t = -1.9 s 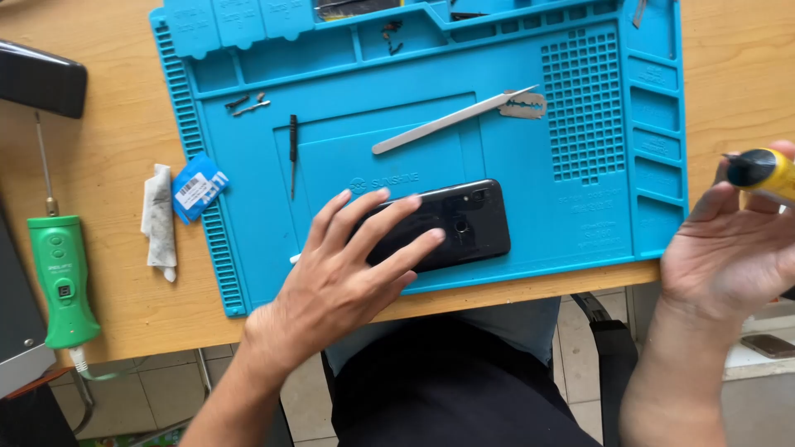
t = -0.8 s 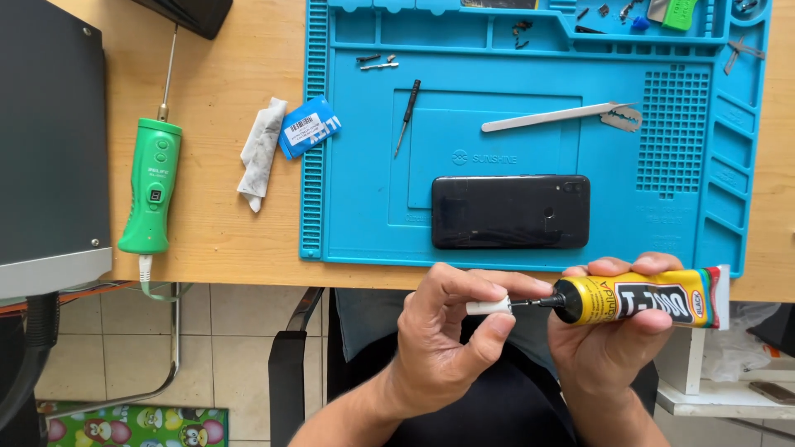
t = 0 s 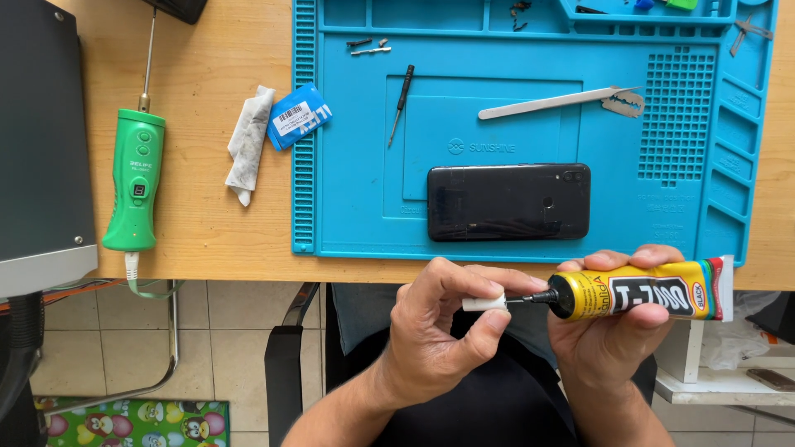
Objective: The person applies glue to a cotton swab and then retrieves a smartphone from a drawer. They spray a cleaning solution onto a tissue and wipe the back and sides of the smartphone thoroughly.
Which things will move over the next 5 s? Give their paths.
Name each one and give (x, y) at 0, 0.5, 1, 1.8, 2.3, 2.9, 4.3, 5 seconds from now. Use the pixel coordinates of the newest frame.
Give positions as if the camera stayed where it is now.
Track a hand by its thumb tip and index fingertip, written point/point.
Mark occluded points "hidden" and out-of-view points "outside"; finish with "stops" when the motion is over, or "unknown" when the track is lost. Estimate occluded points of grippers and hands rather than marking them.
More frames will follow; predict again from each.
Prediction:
yellow T-7000 glue tube: (638, 292) (633, 285) (601, 280) (236, 162) (204, 144) stops
small white glue cap: (484, 303) (479, 298) (483, 283) (191, 240) (170, 216) stops
translucent plastic bag: (739, 333) (739, 333) (739, 333) (739, 333) (739, 333) (739, 333) (721, 275) (691, 282)
left hand: (506, 315)/(495, 295) (500, 310)/(491, 294) (479, 296)/(464, 283) (195, 241)/(188, 237) (403, 221)/(387, 176) (430, 197)/(420, 173) (740, 304)/(743, 266) (702, 293)/(709, 281)
right hand: (656, 314)/(640, 264) (648, 306)/(634, 256) (587, 298)/(598, 255) (539, 266)/(563, 204) (653, 240)/(670, 218) outside (721, 288)/(705, 276) (723, 304)/(709, 285)

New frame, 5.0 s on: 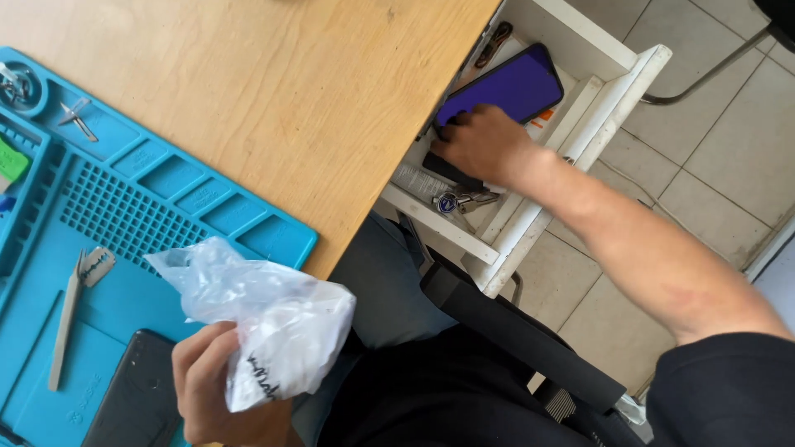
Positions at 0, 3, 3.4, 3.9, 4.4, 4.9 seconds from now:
black smartphone: (134, 397) (134, 397) (139, 407) (159, 408) outside outside
translucent plastic bag: (263, 323) (422, 217) stops
left hand: (272, 328)/(244, 334) outside (135, 436)/(66, 437) outside outside outside

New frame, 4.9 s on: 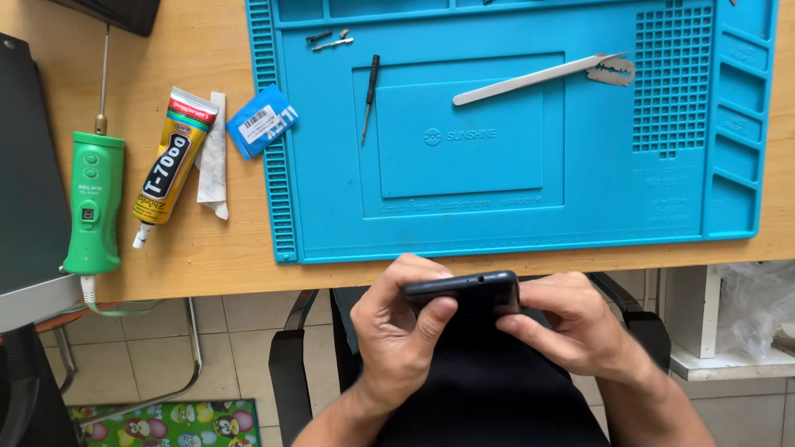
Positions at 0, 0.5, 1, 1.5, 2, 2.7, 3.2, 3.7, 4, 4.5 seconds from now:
black smartphone: (462, 298) (478, 313) (484, 214) (483, 182) (485, 183) (528, 165) outside outside outside (495, 180)
left hand: (448, 301)/(443, 287) (461, 314)/(449, 284) (447, 204)/(431, 192) (438, 167)/(425, 149) (459, 222)/(457, 189) (474, 226)/(478, 63) (387, 234)/(353, 181) (403, 234)/(380, 187) (403, 231)/(383, 188) (377, 229)/(359, 196)
right hand: (502, 324)/(508, 319) (511, 331)/(494, 300) (539, 212)/(533, 208) (571, 168)/(569, 142) (536, 215)/(523, 200) (547, 210)/(537, 126) outside/(771, 148) outside outside/(789, 170) (503, 226)/(488, 163)

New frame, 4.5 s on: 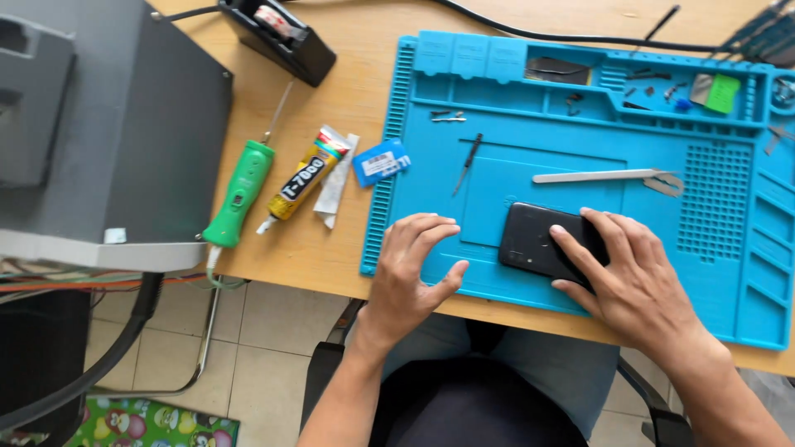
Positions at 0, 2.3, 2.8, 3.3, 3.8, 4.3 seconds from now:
black smartphone: (559, 245) (580, 246) stops
stained white tissue: (335, 184) (335, 180) (510, 302) (561, 356) (550, 352) (551, 343)
green spray can with red straw: hidden hidden (270, 254) (275, 238) stops
right hand: (557, 285)/(556, 230) (332, 196)/(315, 191) (527, 282)/(511, 274) (588, 344)/(588, 338) (568, 344)/(566, 335) (553, 369)/(563, 308)

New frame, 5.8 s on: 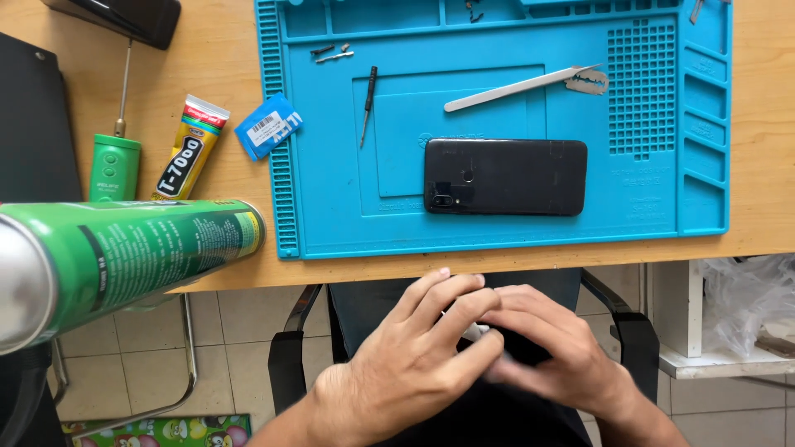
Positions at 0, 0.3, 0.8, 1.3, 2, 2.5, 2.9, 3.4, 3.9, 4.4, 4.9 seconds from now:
stained white tissue: (475, 332) (481, 315) (483, 300) (522, 309) (488, 310) (594, 366) (580, 334) (553, 350) (458, 317) (412, 306) (354, 306)
translucent plastic bag: (748, 302) (748, 302) (748, 302) (748, 302) outside (734, 277) (664, 264) (633, 328) (508, 314) (457, 320) (402, 308)
left hand: (478, 326)/(483, 339) (482, 304)/(497, 264) (486, 278)/(510, 247) (523, 311)/(508, 288) (479, 322)/(470, 313) (574, 362)/(574, 354) (573, 321)/(576, 309) (547, 334)/(550, 325) (449, 306)/(451, 301) (401, 303)/(397, 298) (346, 299)/(341, 298)
right hand: (490, 361)/(485, 319) (508, 324)/(493, 314) (505, 316)/(505, 306) (535, 295)/(526, 284) outside (755, 271)/(765, 255) (756, 313)/outside (641, 342)/(625, 324) (519, 316)/(507, 305) (463, 331)/(457, 308) (555, 303)/(558, 291)

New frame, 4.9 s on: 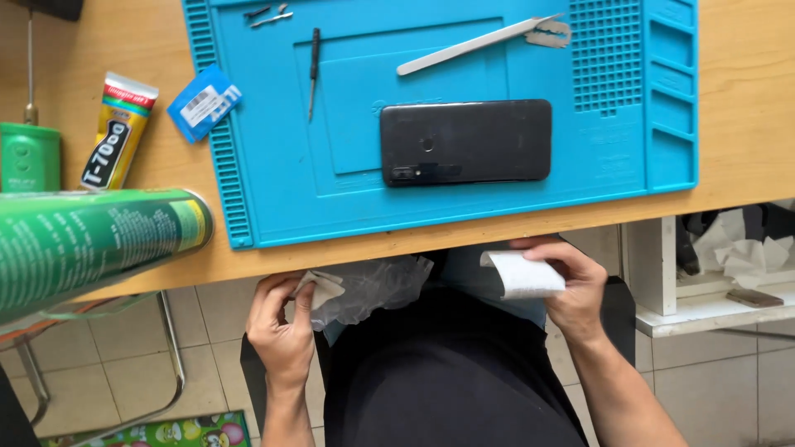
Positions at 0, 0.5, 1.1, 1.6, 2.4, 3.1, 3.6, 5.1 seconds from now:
stained white tissue: (318, 291) (360, 279) (369, 278) (368, 277) (371, 276) (371, 275) (373, 276) hidden
translucent plastic bag: (370, 288) (399, 284) (400, 285) (399, 285) (397, 285) (391, 283) (394, 283) outside
white paper receipt: (524, 274) (600, 284) (669, 315) (687, 321) hidden hidden hidden hidden
dark purple smartphone: hidden outside outside outside outside (754, 226) (747, 231) (744, 226)
left hand: (308, 283)/(304, 283) (346, 274)/(342, 269) (356, 272)/(352, 263) stops
right hand: (526, 271)/(529, 258) (618, 274)/(611, 284) (688, 296)/(677, 304) (697, 285)/(688, 306) (697, 259)/(678, 251) (721, 262)/(759, 222) (725, 249)/(757, 202) (724, 257)/(754, 197)

